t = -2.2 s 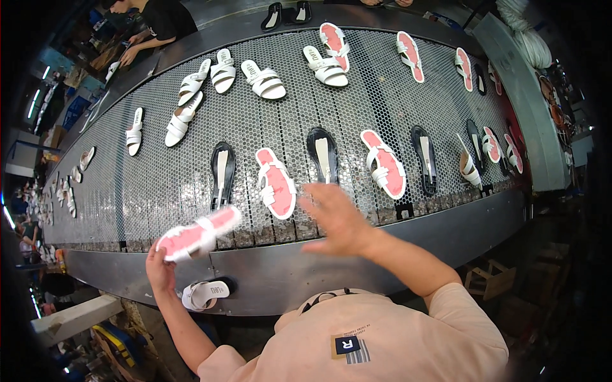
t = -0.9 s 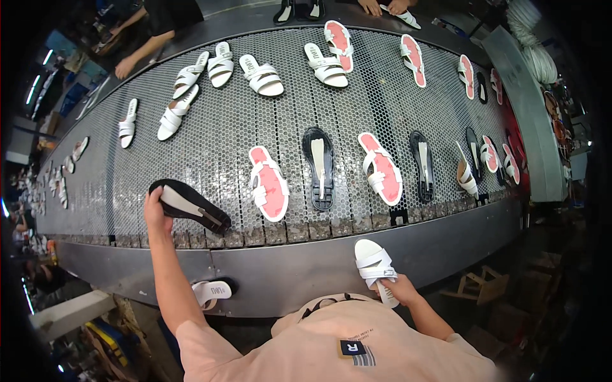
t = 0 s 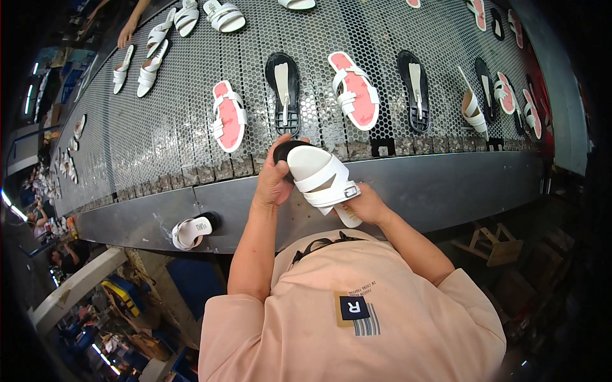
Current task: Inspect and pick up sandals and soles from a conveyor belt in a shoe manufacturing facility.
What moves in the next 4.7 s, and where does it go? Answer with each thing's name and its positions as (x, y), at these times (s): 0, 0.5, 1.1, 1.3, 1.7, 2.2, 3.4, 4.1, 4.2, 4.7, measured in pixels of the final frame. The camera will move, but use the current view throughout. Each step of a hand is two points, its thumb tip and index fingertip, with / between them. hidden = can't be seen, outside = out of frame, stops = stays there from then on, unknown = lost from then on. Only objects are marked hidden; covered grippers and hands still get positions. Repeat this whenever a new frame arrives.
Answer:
white sandal upper with pink underside: (322, 181) (324, 180) (333, 180) (334, 181) (338, 185) (349, 197) (395, 181) (417, 183) (418, 183) (429, 184)
black sandal sole: (289, 153) (311, 145) (325, 149) (328, 149) (332, 157) (361, 178) (421, 177) (437, 182) (438, 182) (453, 177)
left hand: (280, 161)/(289, 136) (304, 156)/(301, 139) (310, 156)/(309, 142) (313, 159)/(312, 146) (318, 173)/(318, 166) (328, 183)/(325, 175) (385, 197)/(394, 171) (391, 202)/(399, 173) (392, 202)/(400, 173) (408, 200)/(413, 170)
right hand: (338, 197)/(334, 195) (336, 196)/(333, 195) (344, 196)/(339, 196) (346, 196)/(341, 196) (350, 199)/(346, 196) (358, 204)/(356, 202) (398, 196)/(398, 166) (406, 202)/(401, 173) (406, 202)/(402, 174) (421, 184)/(415, 168)

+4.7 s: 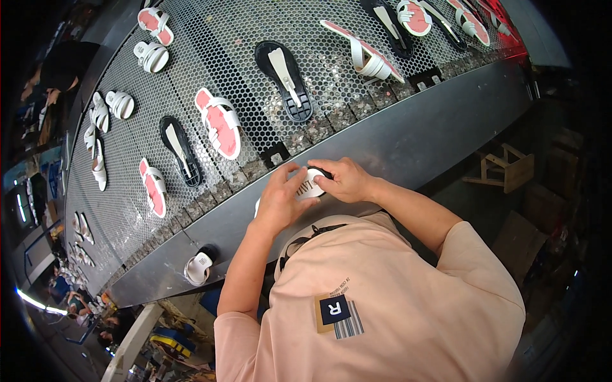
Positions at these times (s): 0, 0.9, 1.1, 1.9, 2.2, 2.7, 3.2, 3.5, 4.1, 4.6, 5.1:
white sandal upper with pink underside: (306, 187) (300, 184) (301, 180) (322, 163) (328, 158) (314, 131) (226, 6) stops
black sandal sole: (322, 173) (321, 135) (321, 129) (320, 109) (327, 103) (300, 76) hidden hidden hidden hidden hidden
white sandal upper with pink underside: (153, 187) (153, 187) (153, 187) (153, 187) (153, 187) (153, 187) (153, 187) (154, 194) (309, 183) (381, 163) (385, 159)
black sandal sole: (180, 151) (180, 151) (180, 151) (180, 151) (180, 151) (180, 151) (180, 151) (180, 151) (180, 151) (191, 148) (174, 190)
left hand: (313, 201)/(305, 169) (309, 142)/(302, 138) (309, 135)/(301, 133) (315, 185)/(312, 175) (322, 181)/(320, 171) (324, 162)/(315, 150) (167, 209)/(177, 208) (160, 216)/(163, 216) (229, 184)/(227, 179) (183, 122)/(161, 129) (143, 196)/(146, 190)
right hand: (318, 180)/(311, 164) (316, 160)/(308, 157) (308, 174)/(303, 175) (327, 153)/(317, 146) (333, 148)/(323, 141) (338, 169)/(327, 159) (274, 56)/(279, 42) (308, 102)/(307, 75) (347, 174)/(322, 168) (398, 180)/(393, 181) (400, 169)/(396, 172)

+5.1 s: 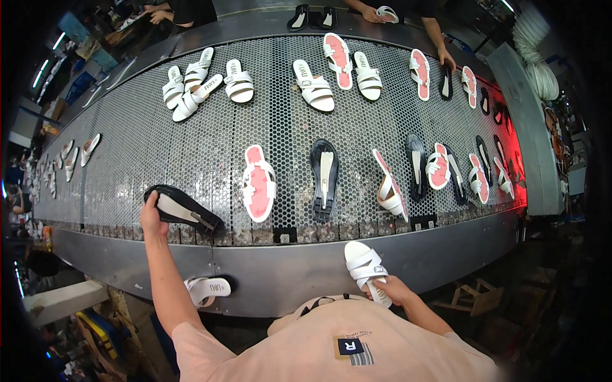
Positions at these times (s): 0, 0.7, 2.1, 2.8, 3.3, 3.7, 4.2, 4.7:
white sandal upper with pink underside: (367, 272) (359, 253) (370, 256) (380, 258) (386, 250) (382, 250) (370, 250) (384, 254)
black sandal sole: (184, 208) (325, 235) (345, 231) (379, 246) (353, 229) (391, 241) (405, 245) (420, 249)
left hand: (154, 193)/(159, 190) (315, 226)/(320, 213) (347, 239)/(341, 227) (354, 241)/(348, 235) (346, 249)/(344, 250) (342, 263)/(330, 249) (389, 261)/(395, 241) (404, 264)/(406, 245)
right hand: (374, 283)/(370, 285) (364, 264)/(358, 263) (366, 265)/(360, 264) (375, 265)/(368, 262) (387, 254)/(383, 255) (391, 253)/(389, 257) (400, 259)/(399, 252) (407, 266)/(406, 239)

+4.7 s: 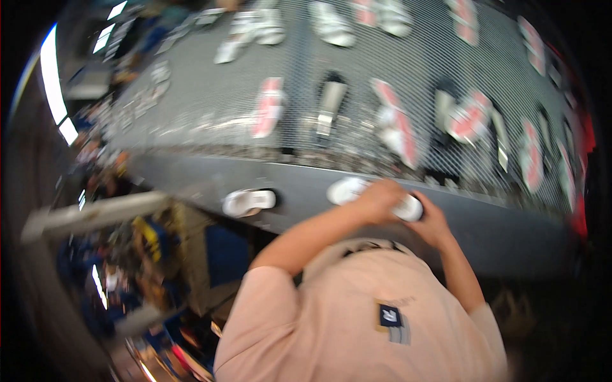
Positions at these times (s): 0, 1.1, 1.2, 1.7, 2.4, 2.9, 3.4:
white sandal upper with pink underside: (361, 193) (396, 210) (398, 210) (404, 215) (418, 201) (438, 197) (438, 185)
black sandal sole: (419, 206) (423, 215) (425, 215) (447, 211) (461, 177) (481, 156) (474, 136)
left hand: (397, 217)/(404, 196) (398, 223)/(413, 200) (401, 223)/(416, 201) (422, 219)/(431, 191) (442, 184)/(436, 177) (433, 228)/(436, 215) (443, 218)/(443, 205)
right hand: (401, 221)/(410, 190) (411, 232)/(417, 197) (413, 230)/(420, 199) (443, 215)/(440, 198) (430, 206)/(425, 198) (455, 202)/(448, 194) (457, 222)/(450, 207)

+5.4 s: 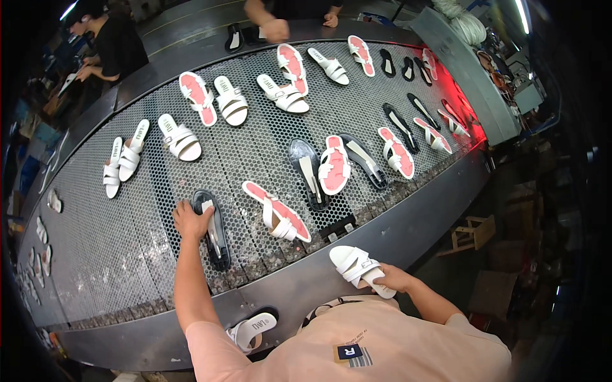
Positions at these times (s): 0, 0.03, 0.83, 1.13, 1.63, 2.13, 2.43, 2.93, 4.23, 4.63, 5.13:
white sandal upper with pink underside: (361, 269) (360, 270) (378, 251) (391, 230) (374, 227) (374, 229) (375, 229) (380, 229) (378, 223) (381, 228) (390, 224)
black sandal sole: (212, 229) (211, 230) (251, 247) (356, 247) (379, 214) (369, 203) (380, 200) (379, 203) (375, 205) (402, 209) (420, 210)
left hand: (210, 210)/(183, 202) (211, 210)/(184, 201) (194, 243)/(194, 230) (312, 244)/(304, 228) (366, 220)/(344, 205) (367, 214)/(354, 203) (366, 213)/(356, 203) (370, 212)/(362, 204) (366, 230)/(365, 230) (377, 246)/(367, 232) (403, 230)/(404, 210)
right hand: (374, 281)/(368, 275) (373, 282)/(368, 276) (382, 258)/(378, 258) (397, 239)/(391, 238) (386, 231)/(378, 232) (384, 236)/(377, 237) unknown

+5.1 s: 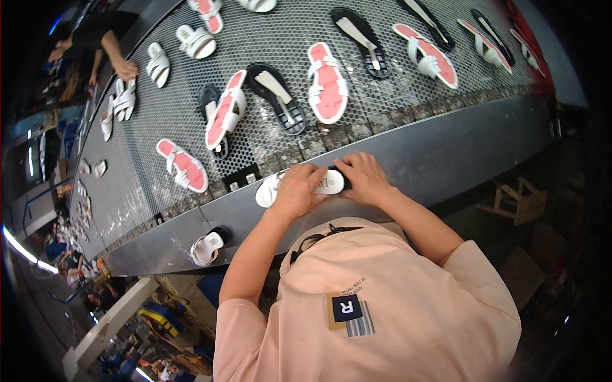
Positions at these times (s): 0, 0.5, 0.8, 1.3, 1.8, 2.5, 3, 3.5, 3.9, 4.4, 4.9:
white sandal upper with pink underside: (298, 185) (331, 182) (336, 181) (358, 177) (377, 172) (370, 158) (389, 143) (384, 121) (354, 16) outside outside
black sandal sole: (339, 178) (347, 179) (351, 179) (361, 170) (366, 136) (356, 108) (380, 88) (360, 68) hidden hidden hidden
white sandal upper with pink underside: (183, 165) (183, 165) (183, 165) (183, 165) (183, 165) (183, 165) (183, 165) (183, 165) (183, 165) (180, 171) (260, 216)
left hand: (323, 196)/(326, 170) (327, 200)/(329, 170) (331, 199)/(333, 170) (348, 197)/(348, 165) (362, 163)/(352, 151) (354, 138)/(344, 130) (359, 189)/(357, 179) (361, 166)/(360, 158) (259, 172)/(252, 171) (196, 181)/(195, 187) (232, 234)/(229, 218)
right hand: (342, 191)/(338, 164) (344, 200)/(335, 167) (347, 199)/(338, 166) (357, 177)/(352, 158) (375, 141)/(370, 136) (352, 168)/(349, 170) (375, 148)/(364, 145) (381, 172)/(370, 161) (366, 60)/(357, 51) (363, 72)/(360, 63) (327, 188)/(288, 170)

